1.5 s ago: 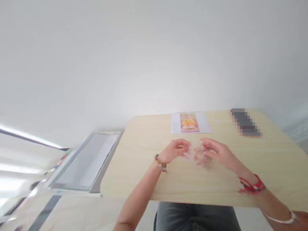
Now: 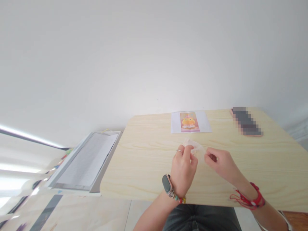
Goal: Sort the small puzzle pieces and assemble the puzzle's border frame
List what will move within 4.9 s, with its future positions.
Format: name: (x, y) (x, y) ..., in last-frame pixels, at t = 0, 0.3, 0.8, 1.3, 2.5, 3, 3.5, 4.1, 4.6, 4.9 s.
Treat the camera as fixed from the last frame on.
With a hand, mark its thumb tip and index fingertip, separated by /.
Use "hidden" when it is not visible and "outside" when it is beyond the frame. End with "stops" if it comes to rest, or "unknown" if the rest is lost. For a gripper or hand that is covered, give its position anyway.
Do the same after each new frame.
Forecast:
clear plastic zip bag: (196, 149) (196, 150) (195, 153) (191, 149) (195, 146) (194, 147) (191, 145) (194, 142) stops
pile of small puzzle pieces: hidden hidden (195, 155) (191, 153) (200, 155) stops
left hand: (188, 155)/(193, 149) (192, 157)/(196, 146) (188, 162)/(191, 146) (181, 154)/(184, 144) (190, 144)/(190, 141) (185, 147)/(191, 139) (177, 149)/(184, 135) (178, 143)/(190, 131) (184, 139)/(195, 133) (181, 140)/(193, 131)
right hand: (206, 157)/(211, 164) (204, 153)/(197, 143) (201, 152)/(194, 146) (201, 147)/(195, 141) (201, 148)/(197, 146) (200, 146)/(200, 149) (201, 144)/(206, 149) (202, 146)/(203, 149) stops

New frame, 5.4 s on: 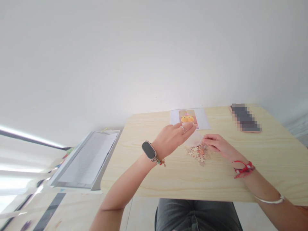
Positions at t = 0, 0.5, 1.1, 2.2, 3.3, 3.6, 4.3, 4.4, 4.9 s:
clear plastic zip bag: (193, 139) (187, 136) (193, 183) (198, 202) (183, 153) (149, 125) (141, 117) stops
left hand: (183, 134)/(194, 128) (177, 142)/(177, 125) (190, 168)/(189, 174) (197, 180)/(195, 188) (178, 157)/(177, 152) (146, 131)/(141, 127) (140, 119)/(138, 118) (140, 118)/(138, 118) (156, 132)/(155, 128)
right hand: (201, 142)/(204, 146) (201, 141)/(198, 141) (204, 175)/(200, 175) (202, 184)/(202, 188) (188, 143)/(188, 138) (152, 130)/(153, 129) (134, 116)/(135, 114) (136, 116)/(137, 114) (186, 122)/(183, 122)

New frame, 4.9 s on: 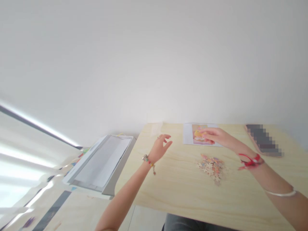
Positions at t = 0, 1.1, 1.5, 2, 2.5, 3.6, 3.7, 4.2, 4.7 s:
pile of small puzzle pieces: (212, 167) (212, 167) (212, 167) (212, 167) (212, 167) (211, 161) (211, 160) (209, 155) (213, 152)
left hand: (171, 142)/(171, 138) (195, 165)/(195, 164) (196, 166)/(197, 167) (196, 164)/(197, 169) (198, 170)/(199, 176) (211, 182)/(206, 164) (208, 179)/(204, 162) (203, 173)/(200, 156) (203, 184)/(201, 170)
right hand: (202, 136)/(199, 135) (233, 170)/(229, 168) (233, 170)/(229, 167) (230, 175)/(226, 175) (231, 173)/(231, 176) (213, 179)/(209, 163) (211, 177)/(207, 161) (214, 170)/(209, 156) (220, 181)/(215, 171)

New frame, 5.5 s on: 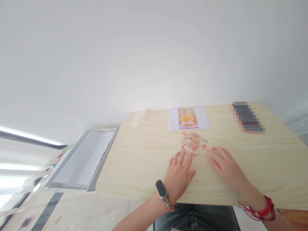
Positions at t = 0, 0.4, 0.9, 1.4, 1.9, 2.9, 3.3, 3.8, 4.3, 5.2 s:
brownish puzzle piece: hidden hidden (201, 161) (208, 159) (210, 135) stops
mauve puzzle piece: hidden hidden hidden hidden hidden hidden (191, 150) (168, 142) stops
left hand: (193, 171)/(192, 155) (187, 165)/(190, 160) (196, 162)/(199, 161) (203, 157)/(204, 160) (205, 136)/(205, 137) (189, 153)/(192, 150) (188, 151)/(189, 152) (166, 143)/(167, 144) (174, 148)/(176, 146) (197, 152)/(199, 153)
right hand: (210, 159)/(206, 153) (204, 154)/(203, 154) (204, 159)/(205, 165) (215, 161)/(210, 162) (215, 137)/(213, 139) (207, 143)/(207, 144) (194, 152)/(194, 152) (173, 141)/(174, 142) (208, 147)/(204, 146) (207, 155)/(204, 151)

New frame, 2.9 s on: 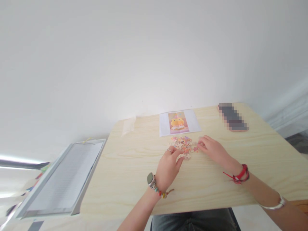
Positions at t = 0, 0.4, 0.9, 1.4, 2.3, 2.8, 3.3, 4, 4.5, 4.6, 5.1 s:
mauve puzzle piece: hidden (183, 155) (160, 149) stops
pink puzzle piece: hidden hidden hidden (195, 150) (193, 155) (192, 155) (205, 139) stops
peach puzzle piece: hidden hidden hidden hidden hidden hidden hidden hidden (194, 152) (197, 151) (205, 141)
left hand: (182, 158)/(184, 154) (180, 156)/(182, 157) (159, 150)/(160, 150) (166, 154)/(169, 152) (190, 156)/(192, 157) (188, 157)/(190, 158) (200, 136)/(201, 139) (178, 165)/(182, 163) (190, 155)/(191, 155) (194, 153)/(194, 155) (192, 147)/(193, 147)
right hand: (199, 145)/(199, 147) (187, 156)/(187, 157) (165, 147)/(167, 148) (200, 150)/(196, 149) (199, 159)/(196, 155) (198, 157)/(196, 158) (206, 140)/(207, 144) (193, 148)/(192, 151) (199, 153)/(198, 156) (202, 153)/(200, 155) (208, 141)/(207, 144)

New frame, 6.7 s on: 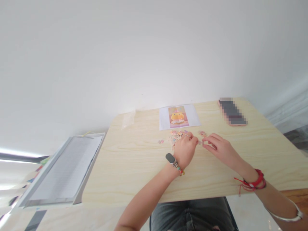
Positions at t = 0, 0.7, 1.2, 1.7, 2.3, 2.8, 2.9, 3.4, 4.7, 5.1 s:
grayish puzzle piece: (200, 142) (207, 134) (207, 134) (207, 134) (207, 134) (207, 134) (207, 134) (207, 134) hidden hidden
orange puzzle piece: hidden hidden hidden (192, 153) (171, 150) (158, 145) stops
pale pink puzzle piece: hidden hidden hidden hidden hidden hidden hidden (187, 152) (205, 134) (205, 136)
left hand: (197, 142)/(197, 143) (178, 146)/(181, 144) (179, 155)/(181, 153) (188, 153)/(188, 153) (167, 150)/(168, 152) (155, 148)/(156, 145) (159, 150)/(161, 146) (180, 156)/(183, 154) (198, 135)/(201, 135) (179, 142)/(181, 139)
right hand: (204, 144)/(202, 142) (199, 146)/(195, 143) (191, 150)/(191, 153) (194, 153)/(195, 158) (176, 149)/(176, 152) (176, 139)/(175, 141) (186, 140)/(184, 142) (189, 153)/(190, 152) (208, 135)/(206, 138) (206, 140)/(203, 141)

